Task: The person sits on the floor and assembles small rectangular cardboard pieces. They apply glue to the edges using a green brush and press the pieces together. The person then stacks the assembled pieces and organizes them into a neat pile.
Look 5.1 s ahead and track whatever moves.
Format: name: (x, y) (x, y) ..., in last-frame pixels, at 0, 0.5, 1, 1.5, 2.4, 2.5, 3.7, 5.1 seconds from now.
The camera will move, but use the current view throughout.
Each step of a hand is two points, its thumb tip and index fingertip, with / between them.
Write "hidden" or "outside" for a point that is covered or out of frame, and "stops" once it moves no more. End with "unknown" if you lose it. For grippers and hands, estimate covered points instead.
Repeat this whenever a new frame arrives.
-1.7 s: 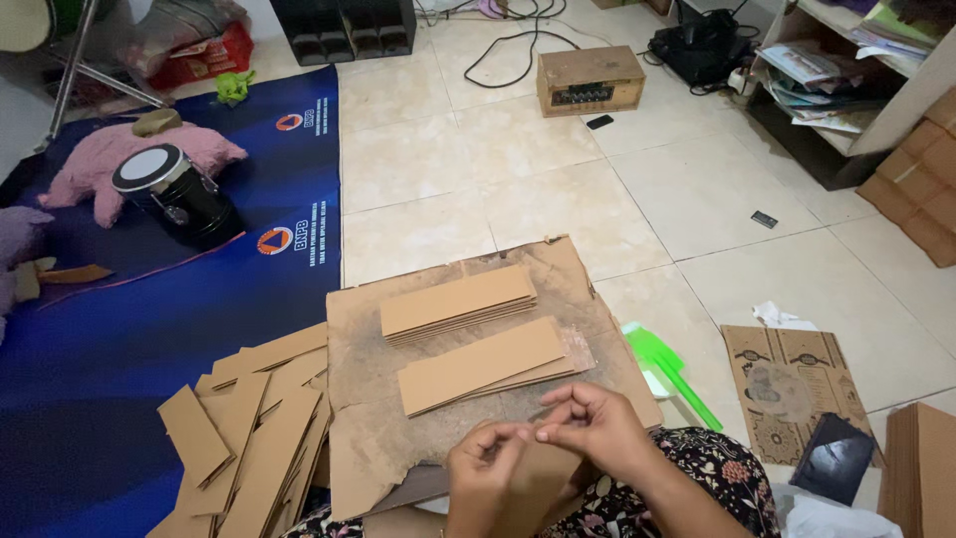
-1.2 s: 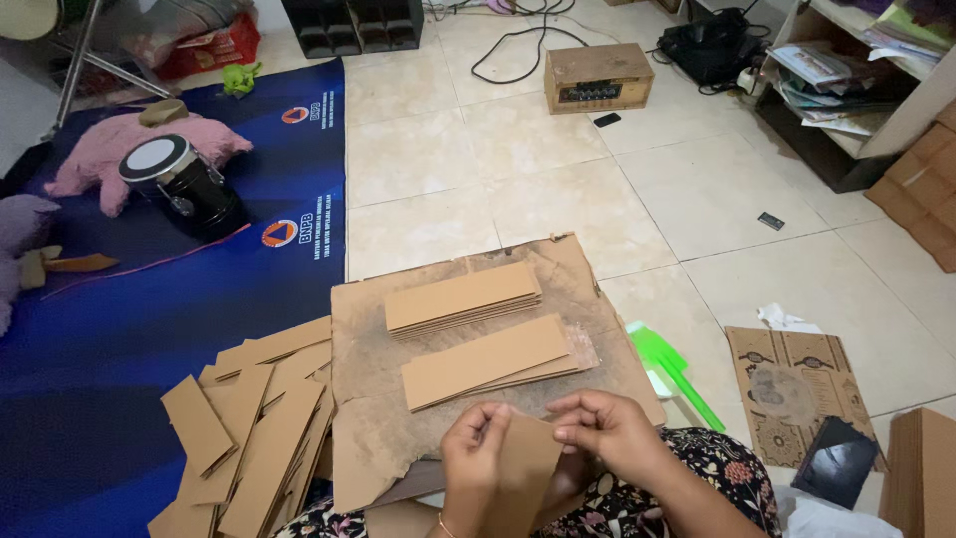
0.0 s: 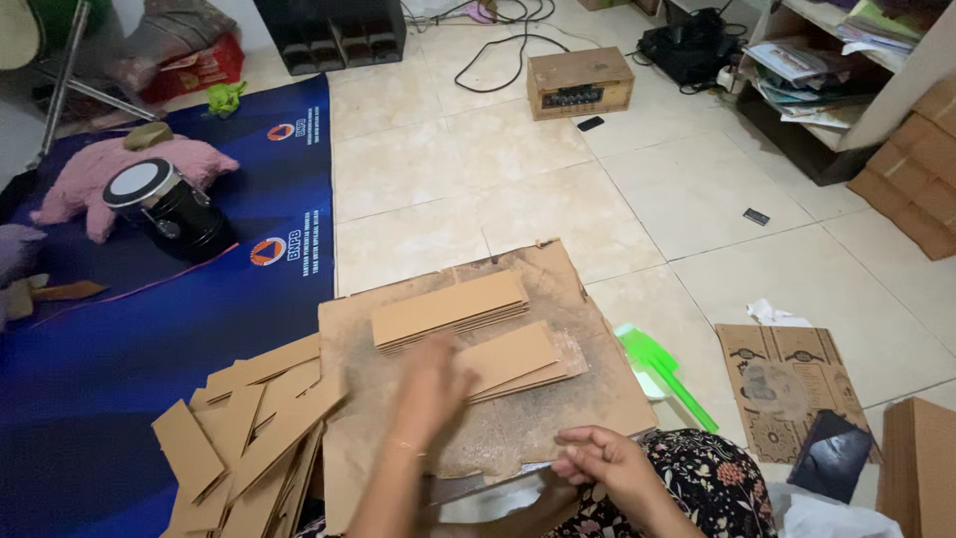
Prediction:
brown cardboard strip: (487, 363) (517, 432) (530, 474) (536, 490) (531, 493) (530, 493) (519, 488) (520, 488)
left hand: (472, 372)/(448, 329) (538, 451)/(516, 381) (518, 441)/(518, 435) (530, 458)/(526, 450) (520, 453)/(520, 451) (521, 454)/(521, 451) (499, 431)/(503, 433) (500, 428)/(501, 426)
right hand: (574, 451)/(561, 439) (582, 429)/(602, 385) (582, 411)/(562, 394) (550, 429)/(543, 401) (549, 439)/(542, 422) (545, 446)/(541, 422) (563, 422)/(552, 400) (522, 431)/(520, 403)

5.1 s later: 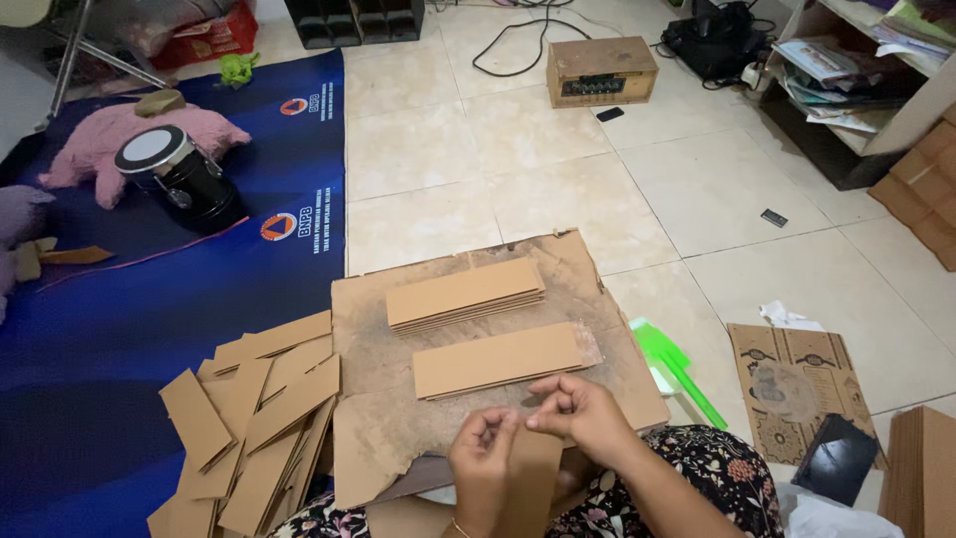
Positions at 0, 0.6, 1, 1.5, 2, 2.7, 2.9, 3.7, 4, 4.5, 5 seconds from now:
brown cardboard strip: (532, 478) (275, 440) (275, 440) (275, 440) (275, 440) (275, 440) (275, 440) (275, 440) (275, 440) hidden hidden
brown cardboard strip: (496, 360) (496, 360) (527, 384) (541, 459) (546, 479) (542, 479) (533, 477) (543, 479) (354, 442) (275, 430) (275, 430)
brown cardboard strip: hidden hidden hidden (508, 366) (508, 366) (508, 366) (508, 366) (508, 366) (508, 366) (513, 368) (542, 449)
left hand: (512, 418)/(514, 416) (497, 384)/(473, 334) (551, 411)/(538, 345) (538, 425)/(532, 410) (538, 445)/(537, 437) (536, 424)/(537, 426) (519, 416)/(520, 422) (530, 424)/(534, 423) (389, 361)/(393, 359) (537, 390)/(525, 328) (546, 435)/(531, 404)
right hand: (534, 421)/(532, 393) (582, 441)/(574, 432) (605, 424)/(621, 401) (580, 430)/(592, 382) (572, 404)/(556, 390) (547, 439)/(543, 414) (556, 443)/(554, 420) (551, 430)/(545, 401) (566, 468)/(561, 440) (590, 429)/(589, 412) (576, 423)/(591, 373)

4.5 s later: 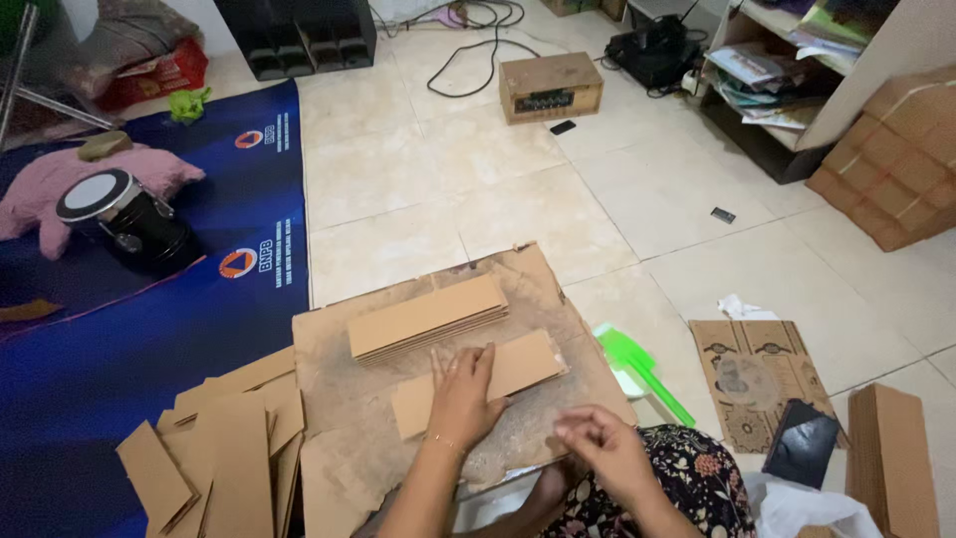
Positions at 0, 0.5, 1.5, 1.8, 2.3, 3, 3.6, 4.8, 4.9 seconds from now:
brown cardboard strip: (478, 383) (509, 461) (512, 489) (513, 490) (512, 494) (509, 494) (495, 493) (190, 482) (190, 482)
left hand: (507, 402)/(489, 341) (515, 446)/(499, 416) (505, 454)/(500, 447) (505, 457)/(501, 448) (504, 460)/(503, 453) (499, 449)/(500, 449) (470, 426)/(481, 431) (514, 402)/(498, 343) (515, 398)/(501, 343)
right hand: (563, 434)/(561, 417) (544, 430)/(555, 379) (534, 427)/(525, 403) (529, 433)/(521, 406) (525, 440)/(509, 409) (525, 440)/(520, 411) (537, 450)/(528, 422) (565, 449)/(556, 436) (572, 437)/(569, 420)

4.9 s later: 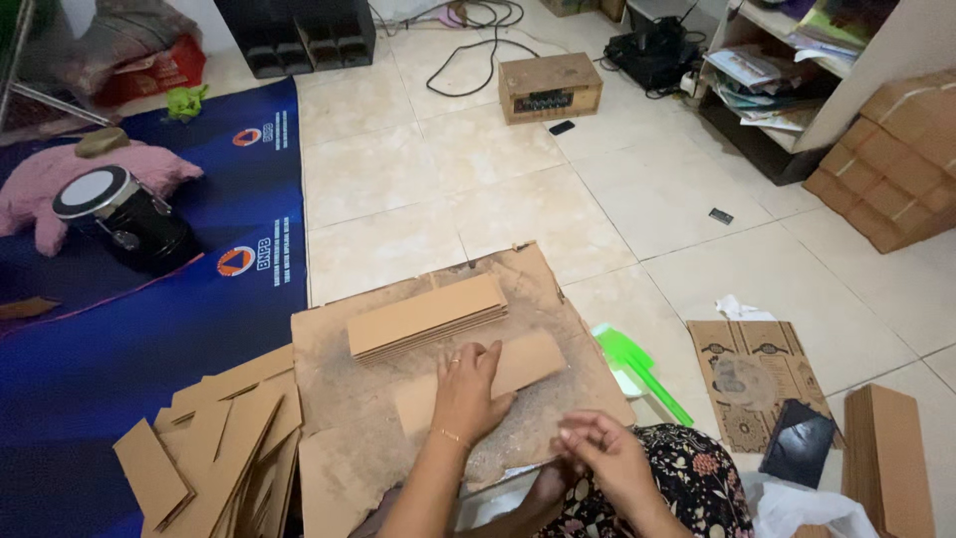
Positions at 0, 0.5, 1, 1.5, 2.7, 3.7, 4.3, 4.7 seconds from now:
brown cardboard strip: (481, 383) (517, 456) (515, 486) (517, 498) (509, 494) (498, 490) (500, 481) (273, 441)
left hand: (510, 398)/(496, 342) (516, 445)/(498, 410) (505, 451)/(503, 446) (505, 451)/(505, 446) (494, 433)/(489, 425) (473, 425)/(482, 432) (478, 431)/(483, 430) (293, 368)/(267, 346)
right hand: (566, 436)/(563, 419) (549, 425)/(559, 382) (534, 425)/(522, 415) (514, 453)/(510, 422) (512, 444)/(511, 417) (537, 436)/(539, 412) (512, 438)/(507, 408) (573, 343)/(564, 325)

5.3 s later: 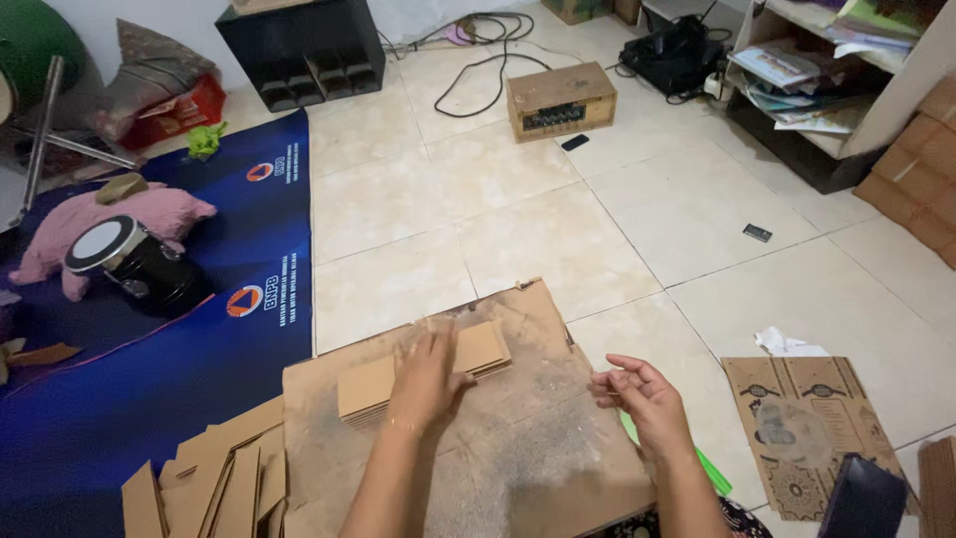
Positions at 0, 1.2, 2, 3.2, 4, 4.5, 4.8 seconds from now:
brown cardboard strip: (423, 368) (493, 442) (511, 436) hidden hidden hidden hidden
brown cardboard strip: hidden (433, 370) (435, 367) (481, 450) (480, 451) (494, 447) hidden
brown cardboard strip: hidden hidden hidden (433, 375) (433, 375) (427, 379) (447, 433)
left hand: (475, 382)/(453, 320) (545, 457)/(534, 417) (496, 388)/(484, 332) (540, 463)/(536, 429) (542, 465)/(539, 430) (483, 384)/(463, 324) (500, 419)/(507, 404)
right hand: (615, 372)/(609, 360) (593, 422)/(574, 385) (596, 422)/(576, 392) (594, 424)/(576, 391) (584, 425)/(567, 395) stops

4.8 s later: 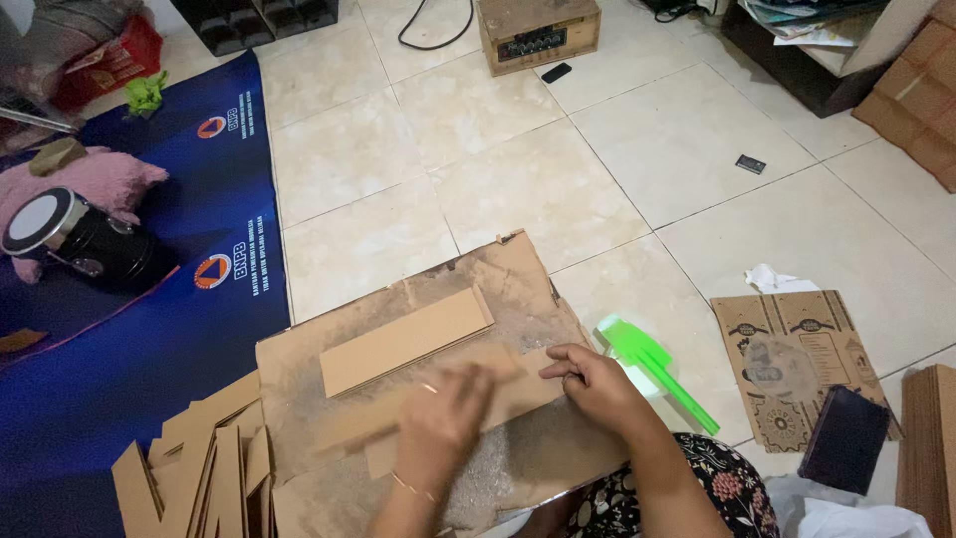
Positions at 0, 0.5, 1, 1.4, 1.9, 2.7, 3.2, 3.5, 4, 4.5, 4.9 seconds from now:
brown cardboard strip: (421, 400) (456, 414) (458, 415) (458, 415) (458, 415) (458, 415) (458, 415) (458, 415) (458, 415) hidden hidden
brown cardboard strip: (405, 341) (405, 341) (405, 341) (405, 341) (405, 341) (405, 341) (405, 341) (405, 341) (407, 337) (449, 414) (450, 414)
left hand: (479, 380)/(486, 365) (521, 420)/(525, 395) (521, 419)/(524, 397) (520, 420)/(522, 397) (521, 421)/(523, 398) (523, 419)/(526, 392) (522, 415)/(526, 392) (523, 428)/(520, 396) (477, 339)/(463, 286) (518, 419)/(518, 393) (521, 418)/(523, 392)
right hand: (569, 381)/(552, 350) (569, 382)/(552, 351) (826, 380)/(865, 386) (790, 412)/(893, 429) (805, 418)/(911, 441) (563, 379)/(562, 342) (550, 379)/(534, 353) (551, 386)/(539, 338) (549, 387)/(540, 336) (547, 388)/(539, 354) (540, 389)/(531, 338)

